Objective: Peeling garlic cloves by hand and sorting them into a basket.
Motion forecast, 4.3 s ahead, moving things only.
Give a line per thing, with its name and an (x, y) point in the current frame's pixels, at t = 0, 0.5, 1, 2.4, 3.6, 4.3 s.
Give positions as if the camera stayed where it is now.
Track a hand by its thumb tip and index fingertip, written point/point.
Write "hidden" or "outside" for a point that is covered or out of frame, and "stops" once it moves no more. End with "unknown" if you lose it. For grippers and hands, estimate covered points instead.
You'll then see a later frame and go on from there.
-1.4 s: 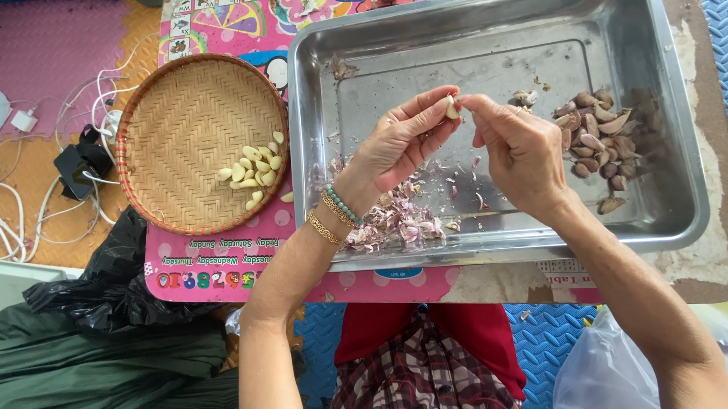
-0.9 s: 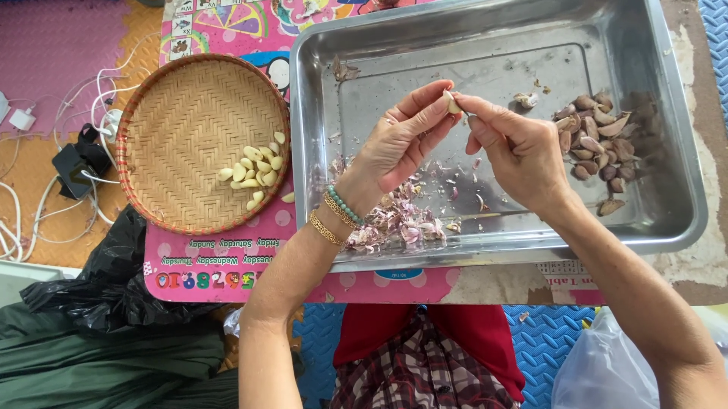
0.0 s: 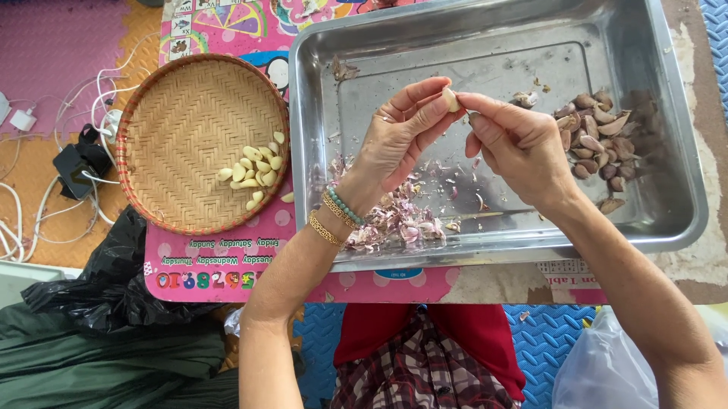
left hand: (440, 98)/(443, 79) (444, 103)/(446, 79) (445, 104)/(441, 83) (434, 100)/(448, 87) (438, 106)/(450, 96) (460, 119)/(458, 93)

